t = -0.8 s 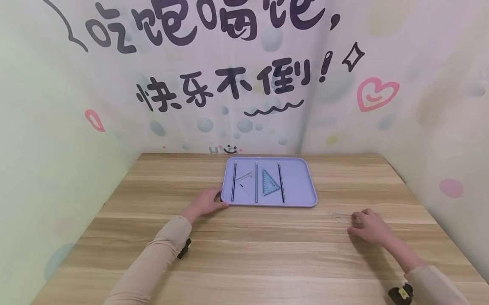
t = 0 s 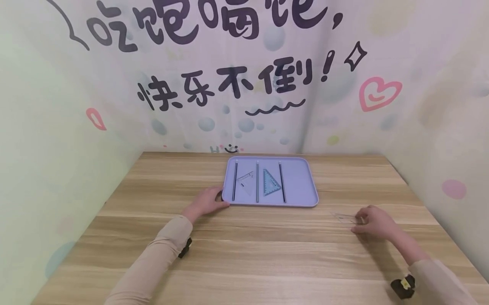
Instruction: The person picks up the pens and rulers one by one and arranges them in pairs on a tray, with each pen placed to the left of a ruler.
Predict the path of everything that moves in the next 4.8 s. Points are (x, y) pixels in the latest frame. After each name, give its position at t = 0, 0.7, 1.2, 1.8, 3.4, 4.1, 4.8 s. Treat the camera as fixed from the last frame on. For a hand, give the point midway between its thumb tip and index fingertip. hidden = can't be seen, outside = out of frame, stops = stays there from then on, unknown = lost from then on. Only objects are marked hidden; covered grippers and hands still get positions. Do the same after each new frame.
clear plastic triangle ruler: (348, 219) (349, 219) (349, 219) (350, 220) (348, 222) (341, 222) (333, 214)
right hand: (353, 224) (353, 225) (352, 225) (350, 222) (348, 224) (337, 219) (328, 212)

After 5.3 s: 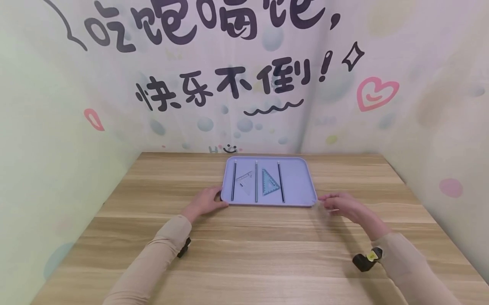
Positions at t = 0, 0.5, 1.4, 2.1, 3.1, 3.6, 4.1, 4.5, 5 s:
clear plastic triangle ruler: (322, 204) (311, 194) (303, 183) (299, 181) (295, 182) (295, 183) (295, 183) (295, 183) hidden
right hand: (320, 202) (312, 192) (307, 179) (303, 177) (296, 174) (297, 176) stops

